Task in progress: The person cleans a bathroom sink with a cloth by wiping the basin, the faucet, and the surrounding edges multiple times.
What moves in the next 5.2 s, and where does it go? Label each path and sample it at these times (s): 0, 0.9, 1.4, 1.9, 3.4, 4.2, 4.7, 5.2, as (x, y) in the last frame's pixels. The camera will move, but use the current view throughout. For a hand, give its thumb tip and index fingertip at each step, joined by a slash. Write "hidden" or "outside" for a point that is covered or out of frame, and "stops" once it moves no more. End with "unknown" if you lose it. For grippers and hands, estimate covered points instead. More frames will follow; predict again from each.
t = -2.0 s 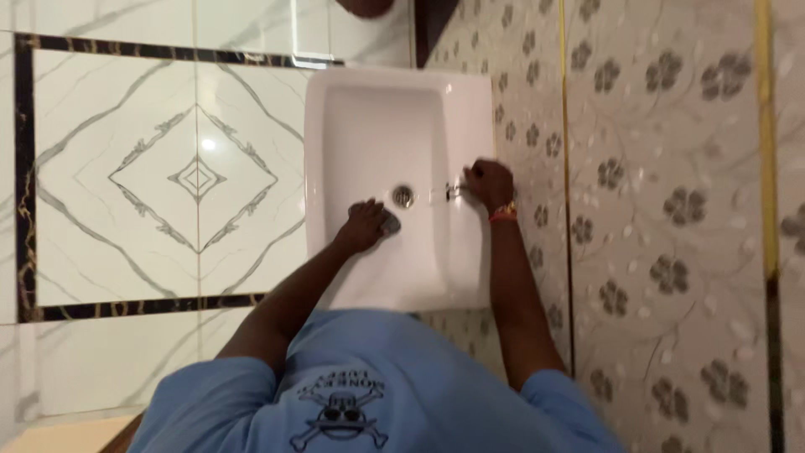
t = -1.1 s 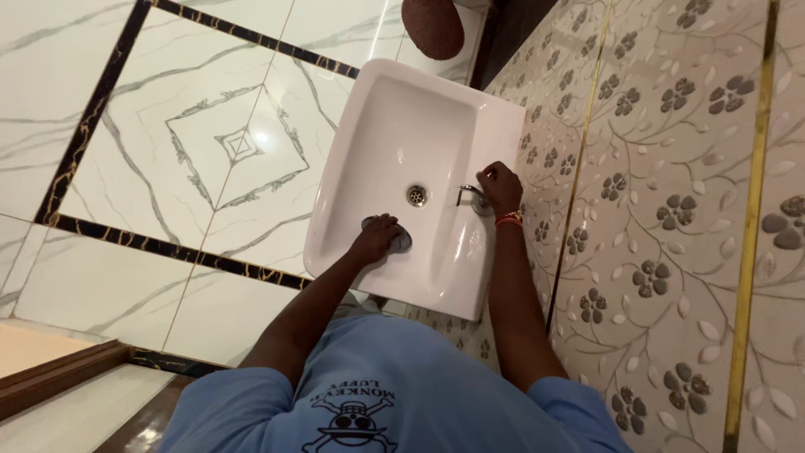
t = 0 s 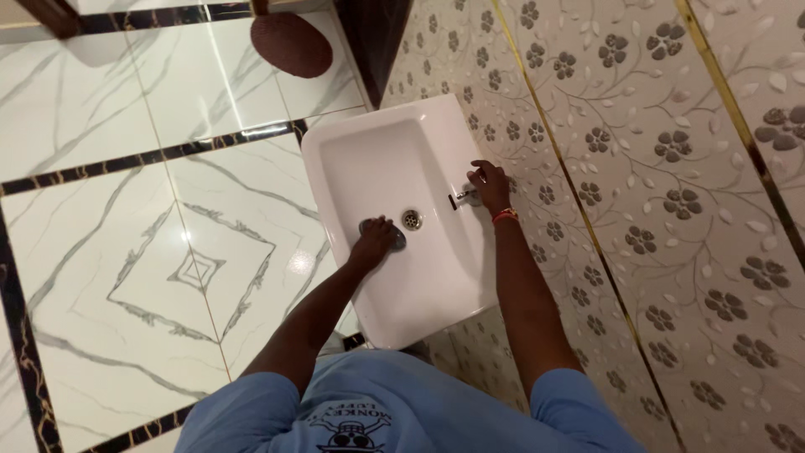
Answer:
gray oval scrubber: (382, 234) (410, 221) (400, 222) (405, 258) (399, 139) (462, 269) (505, 278) (495, 208)
left hand: (391, 245)/(395, 230) (495, 191)/(506, 176) (485, 187)/(491, 188) (490, 193)/(498, 184) (486, 175)/(492, 178) (485, 170)/(496, 176) (488, 166)/(500, 173) (488, 166)/(505, 170)
right hand: (472, 173)/(475, 163) (402, 233)/(416, 219) (386, 219)/(402, 232) (394, 245)/(417, 258) (388, 135)/(402, 142) (448, 262)/(471, 271) (494, 264)/(514, 283) (479, 202)/(503, 213)

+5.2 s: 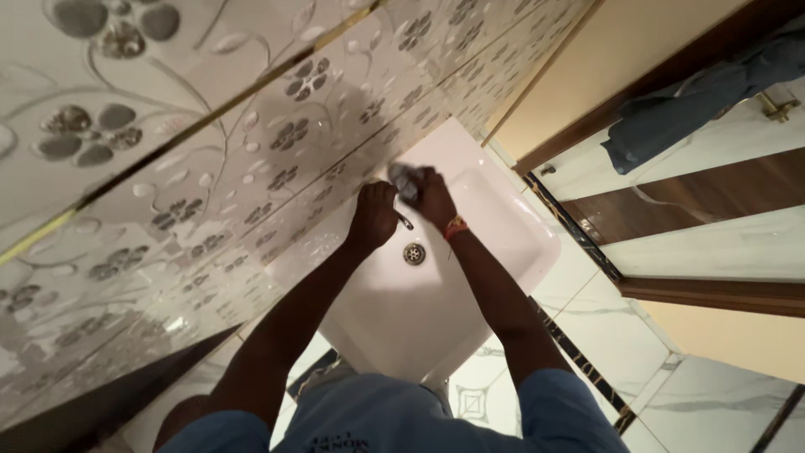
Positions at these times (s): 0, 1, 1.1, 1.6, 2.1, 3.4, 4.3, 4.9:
gray oval scrubber: (406, 180) (462, 251) (441, 267) (404, 305) (420, 272) (374, 328) (395, 319) (393, 285)
left hand: (393, 213)/(395, 193) (391, 209)/(395, 184) (391, 209)/(395, 184) (382, 293)/(383, 261) (393, 332)/(374, 303) (405, 369)/(387, 356) (409, 357)/(390, 346) (443, 351)/(424, 350)
right hand: (404, 199)/(410, 170) (462, 259)/(464, 241) (439, 276)/(440, 260) (407, 315)/(400, 296) (424, 280)/(413, 264) (389, 342)/(376, 320) (418, 326)/(396, 316) (412, 300)/(390, 287)

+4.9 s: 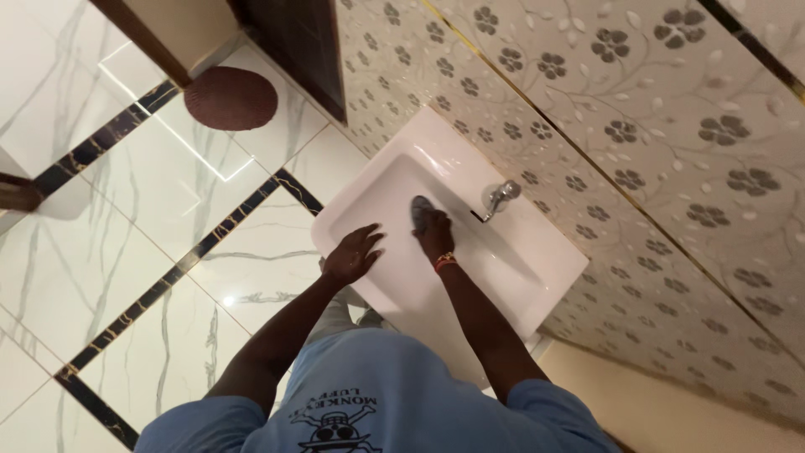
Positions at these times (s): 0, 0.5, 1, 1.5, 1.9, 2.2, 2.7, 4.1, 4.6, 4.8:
gray oval scrubber: (423, 214) (401, 206) (412, 140) (463, 153) (406, 113) (471, 154) (390, 192) (460, 315) (478, 263) (440, 261)
left hand: (380, 251)/(380, 232) (376, 247)/(376, 230) (375, 247)/(374, 231) (363, 235)/(371, 210) (354, 209)/(364, 190) (356, 209)/(364, 190) (355, 209)/(365, 190) (422, 309)/(427, 282) (438, 297)/(433, 271) (439, 292)/(434, 264)
right hand: (409, 234)/(420, 211) (397, 229)/(403, 202) (404, 164)/(413, 136) (441, 165)/(464, 149) (400, 126)/(414, 110) (450, 164)/(473, 151) (374, 202)/(396, 188) (454, 333)/(461, 309) (464, 280)/(475, 259) (440, 280)/(448, 257)

